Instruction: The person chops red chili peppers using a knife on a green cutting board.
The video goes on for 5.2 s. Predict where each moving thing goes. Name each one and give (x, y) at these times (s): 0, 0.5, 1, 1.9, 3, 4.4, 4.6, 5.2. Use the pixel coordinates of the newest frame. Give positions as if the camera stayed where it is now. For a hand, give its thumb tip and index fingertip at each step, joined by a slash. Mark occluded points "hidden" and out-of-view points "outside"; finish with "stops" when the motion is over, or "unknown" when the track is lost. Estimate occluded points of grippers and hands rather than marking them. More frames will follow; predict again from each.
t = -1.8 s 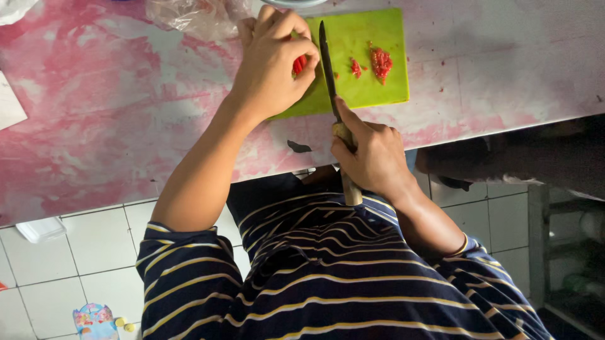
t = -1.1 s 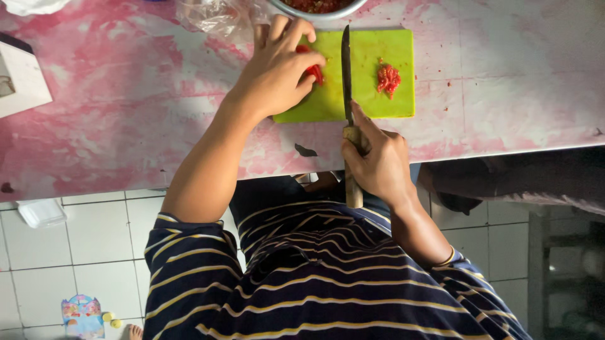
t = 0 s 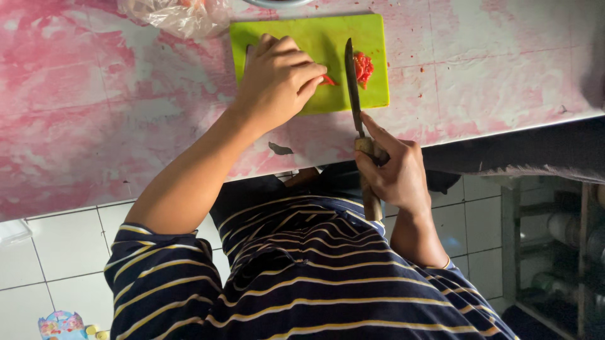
knife with wooden handle: (361, 130) (353, 124) (353, 119) (343, 122) (338, 111) (341, 111) (337, 115) (333, 112)
left hand: (320, 79)/(321, 73) (317, 87)/(318, 79) (318, 87)/(326, 84) (317, 86)/(324, 83) (321, 88)/(326, 85) (322, 91)/(319, 79) (322, 91)/(321, 84) (320, 91)/(320, 87)
right hand: (360, 156)/(365, 113) (350, 152)/(356, 108) (348, 145)/(350, 103) (339, 149)/(341, 104) (334, 140)/(337, 96) (341, 139)/(340, 95) (336, 144)/(334, 99) (330, 140)/(328, 98)

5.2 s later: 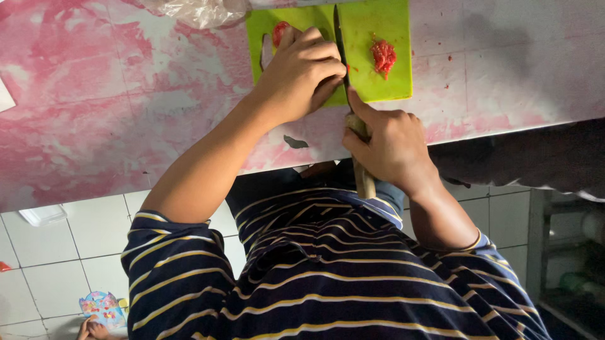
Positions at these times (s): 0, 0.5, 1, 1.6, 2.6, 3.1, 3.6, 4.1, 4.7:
knife with wooden handle: (352, 104) (347, 102) (354, 108) (362, 98) (353, 100) (354, 116) (350, 103) (353, 112) (349, 102)
red chili strip: (344, 70) (344, 69) (345, 75) (346, 81) (338, 80) (337, 82) (338, 80) (340, 79) hidden
left hand: (339, 81)/(339, 77) (337, 82)/(336, 79) (334, 85)/(327, 78) (329, 90)/(337, 82) (332, 86)/(336, 80) (331, 83)/(332, 80) (325, 86)/(335, 83) (333, 83)/(336, 78) (323, 87)/(336, 80)
right hand: (348, 134)/(348, 89) (342, 133)/(347, 88) (350, 139)/(356, 94) (357, 129)/(365, 83) (347, 130)/(350, 85) (350, 143)/(351, 98) (343, 135)/(347, 89) stops

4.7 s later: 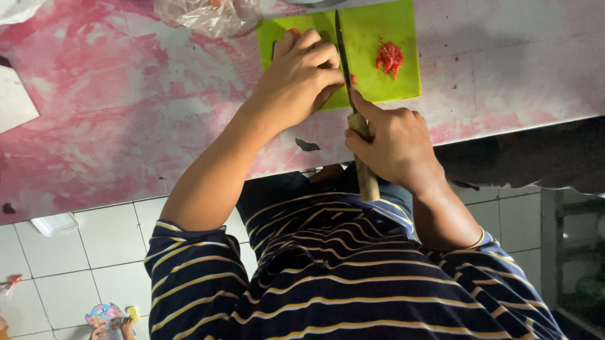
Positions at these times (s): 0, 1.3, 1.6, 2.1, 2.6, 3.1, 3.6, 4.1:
knife with wooden handle: (354, 106) (351, 108) (350, 107) (355, 100) (382, 114) (383, 111) (350, 116) (301, 115)
red chili strip: hidden hidden hidden hidden (323, 68) (334, 72) (315, 32) (302, 44)
left hand: (327, 91)/(340, 85) (334, 92)/(333, 84) (335, 89)/(328, 87) (330, 86)/(320, 81) (311, 70)/(312, 62) (332, 75)/(320, 71) (317, 39)/(307, 32) (296, 44)/(290, 40)
right hand: (350, 136)/(352, 90) (346, 140)/(349, 91) (347, 138)/(351, 90) (350, 131)/(360, 84) (375, 143)/(386, 97) (379, 143)/(388, 97) (349, 143)/(358, 97) (296, 137)/(307, 95)

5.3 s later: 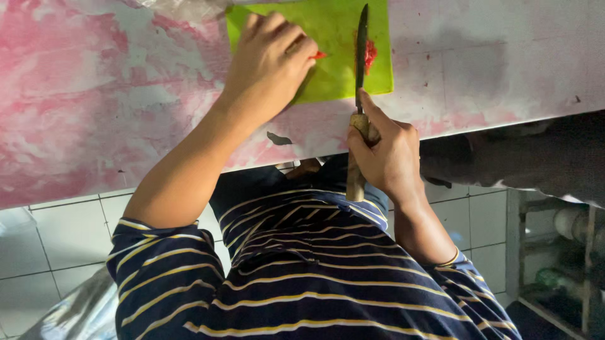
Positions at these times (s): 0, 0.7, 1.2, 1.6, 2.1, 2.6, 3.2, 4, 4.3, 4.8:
knife with wooden handle: (359, 104) (335, 103) (336, 105) (332, 106) (331, 95) (333, 107) (336, 101) (330, 97) (330, 101) (330, 94)
red chili strip: (317, 56) (322, 69) (322, 70) (320, 72) (320, 72) (321, 73) (320, 70) (321, 71) (321, 72) hidden
left hand: (315, 61)/(308, 52) (319, 72)/(320, 68) (315, 74)/(317, 68) (319, 74)/(319, 72) (310, 75)/(316, 75) (314, 73)/(316, 73) (310, 74)/(318, 72) (314, 73)/(317, 68) (317, 72)/(317, 65) (311, 76)/(314, 70)
right hand: (355, 132)/(362, 89) (332, 133)/(336, 89) (335, 133)/(333, 92) (328, 136)/(327, 94) (326, 123)/(326, 77) (331, 137)/(331, 94) (332, 130)/(334, 85) (326, 126)/(326, 81) (324, 130)/(327, 85) (327, 125)/(327, 79)

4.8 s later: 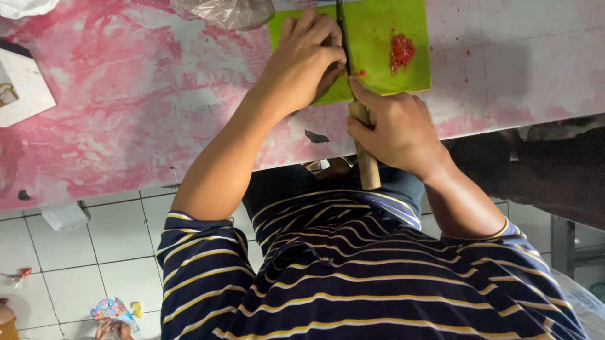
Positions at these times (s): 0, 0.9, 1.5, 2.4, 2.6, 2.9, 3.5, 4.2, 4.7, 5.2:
knife with wooden handle: (354, 93) (347, 90) (356, 99) (396, 98) (389, 102) (368, 101) (365, 96) (361, 90) (359, 103) (358, 93)
red chili strip: hidden hidden (317, 55) (342, 65) (346, 66) (351, 67) (350, 66) (346, 63) hidden hidden
left hand: (335, 75)/(338, 69) (335, 76)/(334, 74) (312, 62)/(316, 57) (341, 66)/(339, 65) (353, 65)/(350, 55) (346, 69)/(348, 65) (337, 69)/(345, 67) (338, 66)/(345, 63) (339, 66)/(343, 63) (339, 67)/(340, 66)
right hand: (352, 123)/(352, 77) (343, 119)/(344, 76) (357, 128)/(356, 87) (396, 126)/(399, 85) (387, 131)/(391, 88) (367, 133)/(367, 89) (362, 126)/(363, 83) (358, 119)/(357, 77) (355, 131)/(356, 89) (353, 122)/(354, 78)

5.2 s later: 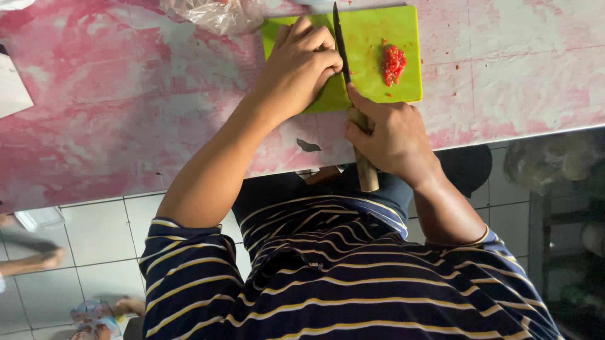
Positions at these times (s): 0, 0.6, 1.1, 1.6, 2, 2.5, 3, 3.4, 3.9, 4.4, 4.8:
knife with wooden handle: (352, 98) (347, 104) (349, 104) (340, 102) (340, 104) (385, 96) (373, 105) (412, 102) (430, 101) (426, 87) (426, 81)
pile of chopped red chili: (394, 64) (394, 64) (394, 64) (394, 64) (394, 64) (394, 64) (394, 64) (394, 64) (394, 64) (395, 52) (390, 53)
left hand: (333, 73)/(334, 72) (331, 75)/(332, 73) (327, 72)/(329, 68) (330, 68)/(327, 67) (321, 62)/(319, 60) (332, 67)/(336, 59) (323, 43)/(333, 32) (336, 52)/(340, 34) (335, 54)/(343, 35) (406, 107)/(439, 73) (399, 104)/(438, 77)
right hand: (347, 127)/(348, 84) (343, 132)/(344, 92) (345, 131)/(345, 90) (335, 131)/(338, 91) (337, 133)/(340, 92) (379, 126)/(385, 85) (370, 133)/(375, 91) (410, 130)/(416, 91) (432, 134)/(436, 92) (422, 120)/(462, 58) (419, 118)/(460, 53)

